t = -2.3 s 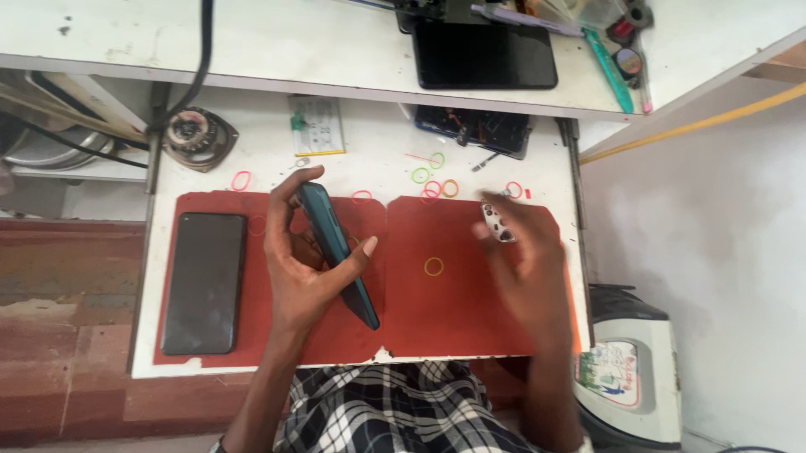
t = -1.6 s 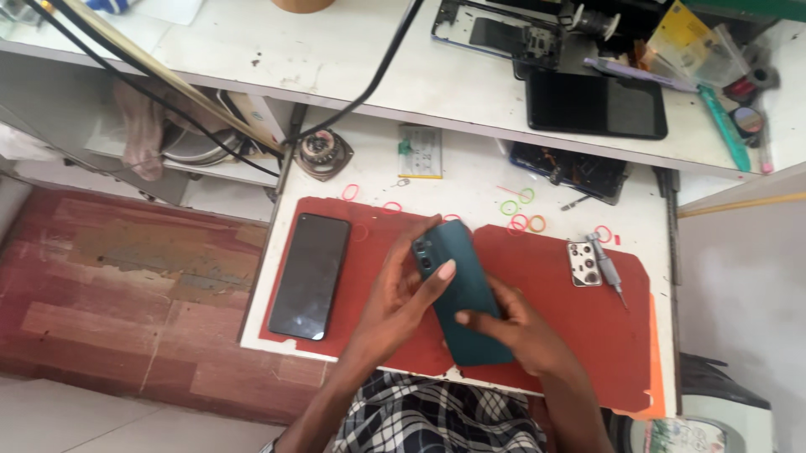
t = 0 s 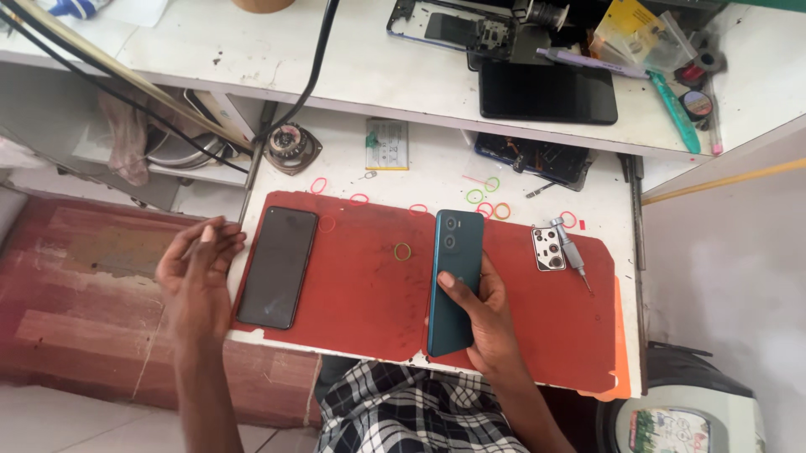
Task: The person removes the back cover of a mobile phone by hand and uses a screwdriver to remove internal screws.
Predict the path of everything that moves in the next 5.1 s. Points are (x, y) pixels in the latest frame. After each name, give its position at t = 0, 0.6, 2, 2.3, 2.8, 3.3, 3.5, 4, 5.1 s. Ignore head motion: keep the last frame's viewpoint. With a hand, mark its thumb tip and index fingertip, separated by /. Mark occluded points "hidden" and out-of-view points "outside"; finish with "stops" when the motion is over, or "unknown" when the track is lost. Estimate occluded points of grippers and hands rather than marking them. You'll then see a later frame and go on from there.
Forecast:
teal smartphone body: (455, 282) (446, 267) (440, 277) (445, 280) (434, 276) (444, 273) (433, 264) (424, 252) (422, 250)
teal phone back cover: (455, 282) (446, 267) (440, 277) (445, 280) (434, 276) (444, 273) (433, 264) (424, 252) (422, 250)
small metal pry blade: hidden hidden hidden hidden (400, 250) (471, 255) (504, 255) (467, 257) (464, 262)
left hand: (204, 231)/(214, 222) (44, 271)/(43, 264) unknown
right hand: (442, 276)/(445, 249) (440, 257)/(444, 235) (435, 262)/(450, 240) (440, 270)/(453, 244) (442, 277)/(450, 249) (479, 267)/(465, 267) (502, 263)/(491, 252) (471, 268)/(475, 251) (469, 273)/(471, 255)

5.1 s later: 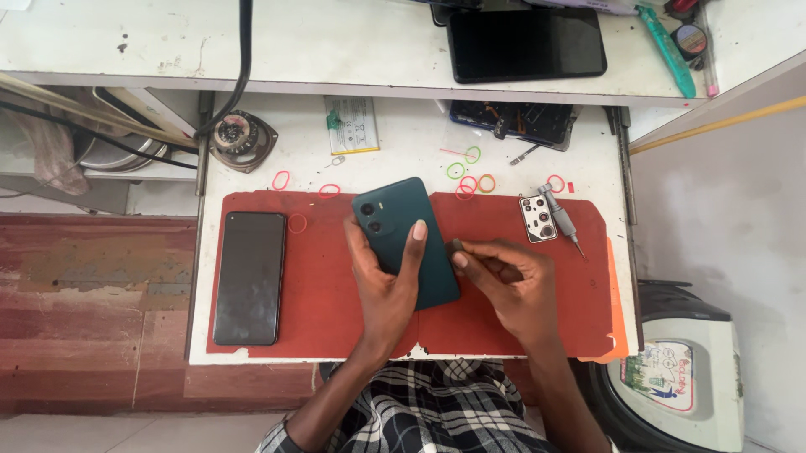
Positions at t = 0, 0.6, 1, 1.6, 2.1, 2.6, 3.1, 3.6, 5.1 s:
teal smartphone body: (405, 244) (413, 253) (408, 255) (368, 240) (370, 247) (361, 253) (355, 260) (363, 250) (384, 237)
teal phone back cover: (405, 244) (413, 253) (408, 255) (368, 240) (370, 247) (361, 253) (352, 260) (360, 250) (382, 237)
small metal pry blade: (452, 248) (452, 256) (446, 262) (425, 278) hidden hidden hidden hidden hidden
left hand: (420, 228)/(390, 218) (430, 240)/(396, 206) (423, 242)/(394, 213) (395, 239)/(333, 202) (423, 262)/(338, 209) (413, 260)/(322, 210) (404, 292)/(318, 213) (410, 279)/(293, 198) (431, 278)/(328, 181)
right hand: (459, 259)/(458, 239) (457, 267)/(461, 251) (451, 275)/(453, 256) (434, 289)/(434, 273) (439, 290)/(433, 272) (426, 301)/(426, 284) (426, 310)/(424, 288) (439, 293)/(439, 273) (448, 299)/(450, 285)

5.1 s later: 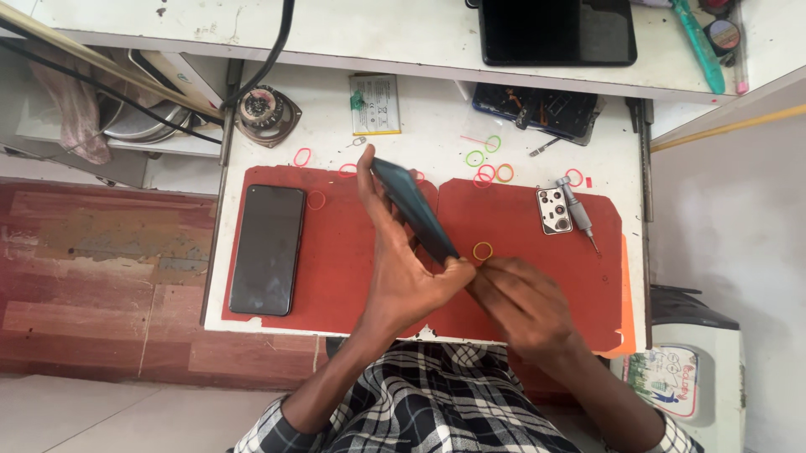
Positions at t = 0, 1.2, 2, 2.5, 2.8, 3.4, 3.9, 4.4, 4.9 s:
teal smartphone body: (414, 213) (421, 232) (419, 216) (417, 215) (419, 198) (413, 220) (410, 220) (421, 200) (424, 205)
teal phone back cover: (412, 213) (418, 232) (416, 217) (415, 215) (415, 198) (409, 220) (406, 220) (417, 200) (420, 205)
left hand: (457, 258)/(363, 153) (431, 251)/(402, 155) (434, 247)/(381, 137) (431, 240)/(381, 142) (444, 238)/(373, 136) (434, 242)/(373, 153) (430, 232)/(368, 153) (447, 237)/(357, 149) (461, 263)/(370, 155)
right hand: (470, 281)/(475, 266) (462, 264)/(464, 213) (434, 288)/(436, 213) (445, 287)/(438, 214) (454, 272)/(451, 218) (456, 285)/(446, 233) (461, 288)/(447, 243) (464, 273)/(462, 229) (460, 287)/(464, 236)

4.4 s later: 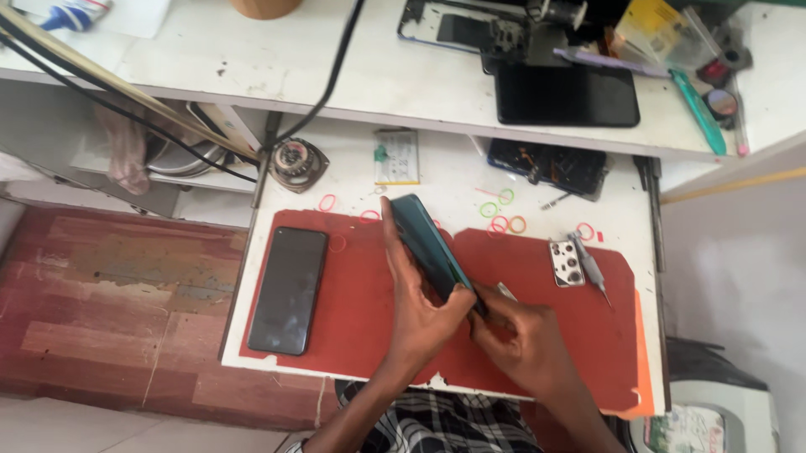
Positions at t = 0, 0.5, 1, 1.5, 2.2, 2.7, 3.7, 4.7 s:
teal smartphone body: (436, 253) (439, 259) (446, 253) (452, 254) (466, 225) (467, 232) (474, 244) (469, 260)
teal phone back cover: (432, 253) (435, 259) (442, 253) (448, 254) (460, 225) (462, 231) (469, 242) (463, 248)
left hand: (460, 289)/(379, 207) (472, 315)/(391, 213) (476, 314)/(402, 218) (468, 311)/(416, 211) (474, 304)/(462, 255) (460, 301)/(463, 264) (441, 313)/(459, 277) (441, 307)/(452, 274)
right hand: (476, 324)/(474, 281) (471, 338)/(476, 288) (469, 332)/(481, 281) (468, 332)/(476, 278) (491, 284)/(488, 252) (479, 292)/(479, 259) (482, 307)/(482, 271) (503, 300)/(489, 278)

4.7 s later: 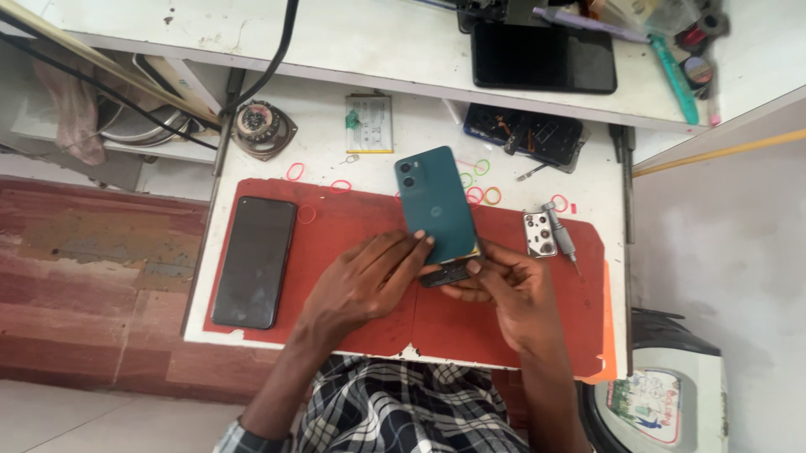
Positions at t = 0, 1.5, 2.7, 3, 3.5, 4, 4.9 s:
teal smartphone body: (442, 220) (439, 228) (427, 238) (437, 236) (442, 239) (449, 258) (459, 254)
teal phone back cover: (436, 208) (415, 237) (405, 228) (399, 245) (395, 251) (427, 251) (416, 251)
left hand: (411, 269)/(423, 234) (441, 237)/(415, 139) (414, 223)/(402, 161) (415, 223)/(423, 159) (413, 222)/(431, 147) (443, 239)/(462, 185) (436, 225)/(453, 173)
right hand: (475, 262)/(462, 240) (455, 294)/(465, 257) (442, 300)/(450, 265) (447, 302)/(453, 266) (449, 303)/(459, 265) (446, 282)/(468, 202) (454, 271)/(452, 214)

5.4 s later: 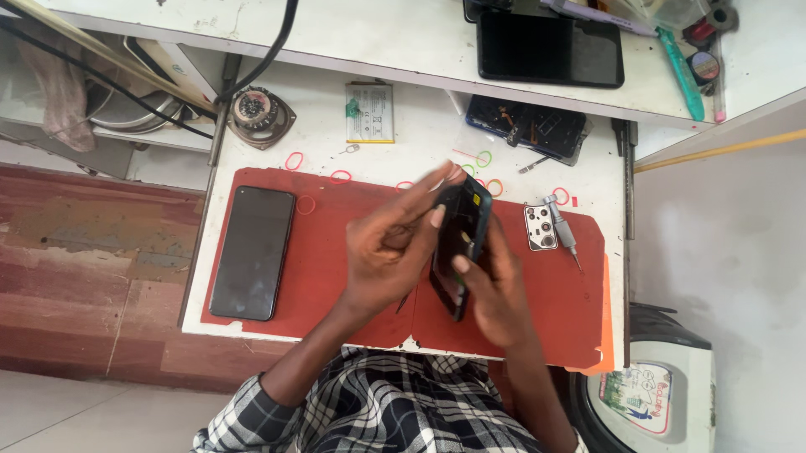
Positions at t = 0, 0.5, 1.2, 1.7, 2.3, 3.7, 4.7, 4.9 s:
teal smartphone body: (461, 244) (456, 236) (456, 237) (467, 239) (478, 247) (581, 243) (455, 259) (433, 237)
teal phone back cover: (418, 249) (429, 247) (423, 252) (420, 251) (406, 249) (344, 260) (353, 261) (363, 257)
left hand: (440, 211)/(443, 160) (444, 213)/(454, 154) (430, 202)/(446, 157) (422, 197)/(440, 163) (400, 186)/(426, 166) (341, 191)/(344, 176) (346, 192)/(355, 191) (345, 190)/(354, 189)
right hand: (456, 258)/(466, 203) (441, 255)/(464, 202) (460, 248)/(463, 203) (478, 249)/(473, 214) (505, 250)/(487, 220) (605, 237)/(591, 207) (472, 244)/(457, 218) (455, 232)/(450, 204)

